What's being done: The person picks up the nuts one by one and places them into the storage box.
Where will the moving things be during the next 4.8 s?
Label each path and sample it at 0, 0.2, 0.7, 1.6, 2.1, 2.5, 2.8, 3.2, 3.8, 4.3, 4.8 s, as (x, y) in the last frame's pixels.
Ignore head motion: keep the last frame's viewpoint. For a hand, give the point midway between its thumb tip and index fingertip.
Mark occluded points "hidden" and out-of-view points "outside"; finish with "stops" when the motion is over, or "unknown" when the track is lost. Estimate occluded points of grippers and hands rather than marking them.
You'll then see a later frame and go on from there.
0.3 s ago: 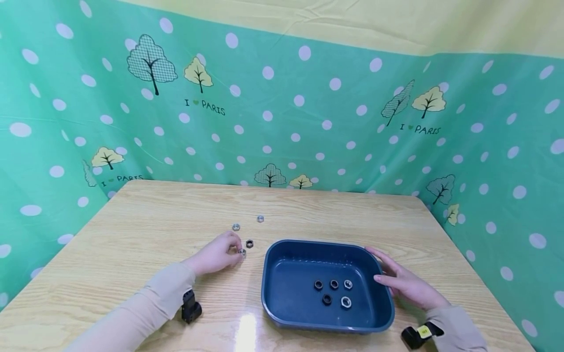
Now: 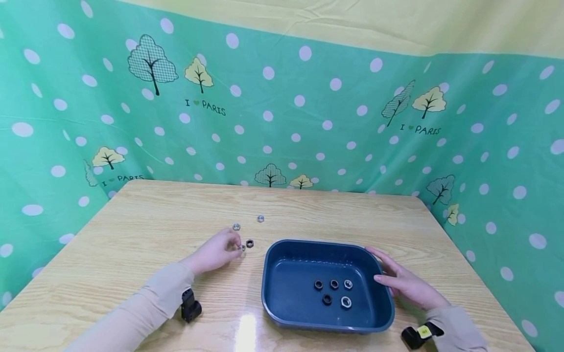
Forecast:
silver hex nut: (242, 248) (242, 245) (241, 241) (243, 234) (249, 231) (258, 227) (268, 225) (284, 221) (307, 220) (320, 221) (327, 225)
left hand: (236, 253) (236, 250) (235, 246) (236, 239) (243, 237) (253, 232) (262, 229) (280, 227) (303, 225) (316, 225) (324, 230)

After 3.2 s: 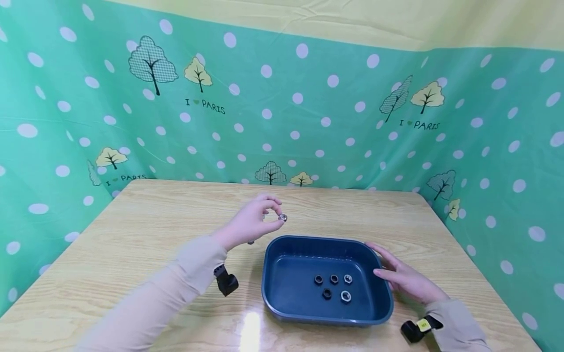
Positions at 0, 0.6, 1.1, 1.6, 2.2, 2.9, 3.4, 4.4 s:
silver hex nut: (283, 217) (305, 216) (317, 217) (324, 221) (328, 230) (333, 250) (326, 263) (321, 266)
left hand: (279, 223) (301, 220) (314, 221) (322, 225) (326, 236) (331, 257) (325, 269) (321, 271)

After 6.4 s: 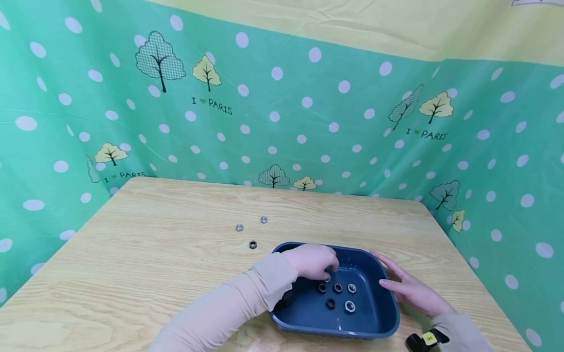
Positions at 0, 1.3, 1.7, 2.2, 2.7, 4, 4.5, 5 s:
left hand: (330, 279) (333, 260) (311, 242) (277, 229) (242, 224) (231, 227) (234, 230) (235, 231)

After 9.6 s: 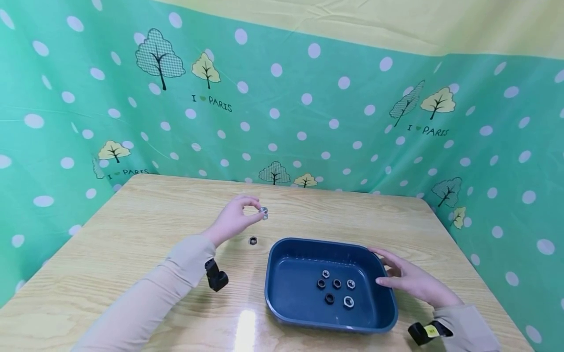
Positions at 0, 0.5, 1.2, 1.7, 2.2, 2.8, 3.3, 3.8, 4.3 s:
silver hex nut: (264, 210) (274, 210) (291, 210) (310, 213) (328, 218) (335, 226) (340, 235) (343, 247) (346, 255)
left hand: (259, 215) (269, 215) (287, 215) (307, 218) (324, 224) (332, 232) (337, 240) (340, 252) (343, 260)

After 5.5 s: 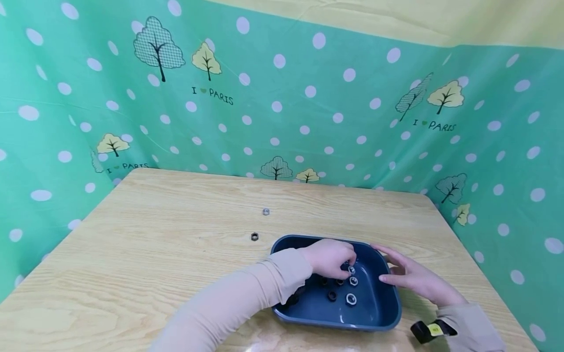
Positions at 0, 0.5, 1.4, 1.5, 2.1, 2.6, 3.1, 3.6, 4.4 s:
left hand: (347, 274) (345, 274) (342, 273) (342, 273) (341, 272) (342, 273) (344, 270) (343, 261) (325, 251)

